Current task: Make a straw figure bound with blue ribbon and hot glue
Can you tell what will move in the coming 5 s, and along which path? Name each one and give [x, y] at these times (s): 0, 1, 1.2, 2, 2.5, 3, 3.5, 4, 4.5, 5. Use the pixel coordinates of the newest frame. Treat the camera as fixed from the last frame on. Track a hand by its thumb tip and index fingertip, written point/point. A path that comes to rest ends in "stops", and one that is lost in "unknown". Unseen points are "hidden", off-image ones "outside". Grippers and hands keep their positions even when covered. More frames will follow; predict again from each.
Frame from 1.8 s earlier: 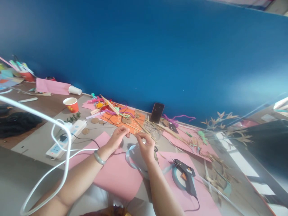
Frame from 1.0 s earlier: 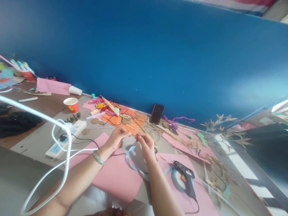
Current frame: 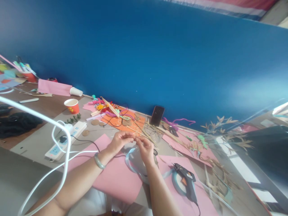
left hand: [134, 139]/[133, 135] [136, 145]/[140, 138] [134, 141]/[137, 135] [130, 133]/[129, 139] [134, 139]/[133, 143] [131, 136]/[130, 142] [135, 143]/[131, 144] [134, 144]/[130, 148] [133, 139]/[135, 134] [133, 139]/[131, 145]
right hand: [137, 139]/[135, 139] [141, 137]/[140, 138] [139, 138]/[138, 136] [141, 138]/[139, 146] [134, 139]/[139, 146] [135, 141]/[143, 140] [134, 142]/[141, 138] [150, 142]/[139, 137] [156, 135]/[141, 140] [146, 130]/[145, 129]

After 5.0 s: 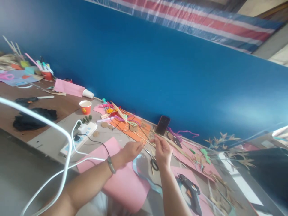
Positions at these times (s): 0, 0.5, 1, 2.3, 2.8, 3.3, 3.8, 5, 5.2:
small tan straw piece: hidden hidden [142, 148] [139, 137] [144, 146] [146, 148] [147, 175] [143, 140] [142, 138]
left hand: [143, 145]/[140, 151] [132, 135]/[132, 128] [148, 152]/[150, 145] [136, 139]/[137, 136] [144, 148]/[143, 149] [147, 152]/[144, 153] [144, 177]/[142, 177] [143, 140]/[141, 142] [141, 138]/[140, 140]
right hand: [157, 138]/[155, 137] [154, 134]/[160, 121] [147, 148]/[139, 141] [155, 146]/[155, 148] [146, 147]/[145, 148] [149, 142]/[149, 148] [129, 136]/[127, 137] [147, 138]/[146, 139] [145, 141]/[146, 137]

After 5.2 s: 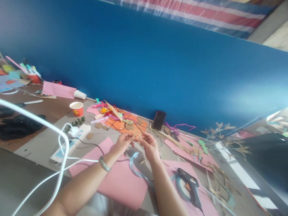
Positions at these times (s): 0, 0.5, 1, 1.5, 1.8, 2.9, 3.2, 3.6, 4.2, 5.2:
small tan straw piece: [137, 136] [139, 139] [140, 141] [141, 140] [140, 139] [140, 140] stops
left hand: [136, 136]/[135, 138] [137, 139]/[136, 143] [138, 139]/[140, 145] [141, 144]/[139, 148] [140, 142]/[138, 146] [140, 142]/[138, 144] [140, 143]/[137, 145] [139, 140]/[139, 144] [138, 139]/[138, 143] [140, 143]/[137, 146]
right hand: [140, 138]/[142, 134] [142, 138]/[143, 140] [142, 139]/[144, 141] [148, 136]/[150, 139] [148, 136]/[150, 140] [143, 137]/[146, 141] [143, 138]/[145, 141] [144, 137]/[147, 141] [145, 138]/[146, 141] [141, 138]/[145, 142]

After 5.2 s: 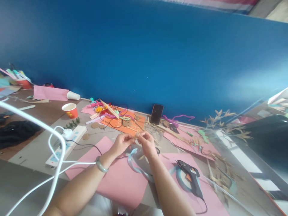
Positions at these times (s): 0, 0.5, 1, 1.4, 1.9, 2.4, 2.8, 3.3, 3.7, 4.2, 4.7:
small tan straw piece: [136, 138] [137, 138] [137, 139] [136, 136] [137, 138] [128, 131] [129, 130] [130, 130] [131, 129] [132, 132] [132, 133]
thin wooden stick: [134, 130] [134, 130] [134, 130] [134, 130] [134, 130] [134, 130] [134, 130] [138, 134] [156, 120] [157, 122] [171, 123]
left hand: [136, 139]/[134, 143] [137, 142]/[136, 143] [137, 141]/[137, 141] [135, 139]/[135, 141] [136, 141]/[136, 142] [129, 132]/[128, 134] [129, 133]/[128, 135] [130, 133]/[128, 134] [131, 132]/[128, 134] [132, 134]/[130, 136] [132, 134]/[130, 136]
right hand: [137, 134]/[142, 138] [138, 134]/[143, 139] [138, 135]/[143, 139] [141, 132]/[145, 137] [140, 133]/[143, 138] [138, 142]/[139, 144] [145, 134]/[144, 134] [144, 134]/[143, 136] [152, 127]/[151, 128] [152, 128]/[154, 126] [159, 127]/[160, 124]

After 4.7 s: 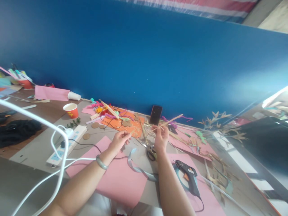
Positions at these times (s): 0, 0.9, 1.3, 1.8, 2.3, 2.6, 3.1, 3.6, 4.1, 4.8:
small tan straw piece: [132, 133] [134, 135] [136, 136] [135, 137] [137, 135] [137, 134] [136, 138] [136, 136] [137, 134] [132, 130]
thin wooden stick: [168, 122] [129, 134] [132, 134] [143, 130] [133, 134] [132, 134] [133, 135] [144, 130] [131, 134] [152, 125]
left hand: [132, 134]/[130, 136] [133, 138]/[132, 141] [135, 139]/[134, 142] [134, 138]/[133, 141] [134, 138]/[132, 140] [133, 137]/[131, 140] [135, 139]/[133, 141] [134, 138]/[132, 141] [134, 138]/[132, 140] [130, 133]/[129, 136]
right hand: [158, 127]/[159, 125] [133, 136]/[133, 142] [135, 135]/[139, 146] [145, 132]/[149, 142] [132, 138]/[138, 144] [134, 135]/[136, 144] [136, 136]/[142, 147] [145, 131]/[148, 142] [133, 135]/[136, 144] [151, 128]/[151, 139]

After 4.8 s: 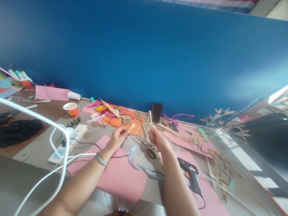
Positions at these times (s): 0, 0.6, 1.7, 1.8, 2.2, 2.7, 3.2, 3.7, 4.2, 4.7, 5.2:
small tan straw piece: [132, 128] [127, 124] [132, 128] [132, 127] [134, 130] [137, 133] [135, 131] [135, 129] [133, 128] [135, 130] [132, 128]
thin wooden stick: [152, 122] [136, 128] hidden hidden hidden hidden hidden hidden hidden hidden hidden
right hand: [151, 126]/[151, 136] [139, 137]/[140, 136] [135, 136]/[134, 138] [134, 136]/[134, 138] [133, 136]/[133, 138] [131, 139]/[132, 131] [132, 137]/[132, 135] [133, 136]/[133, 138] [132, 136]/[134, 140] [130, 137]/[132, 137] [133, 136]/[134, 139]

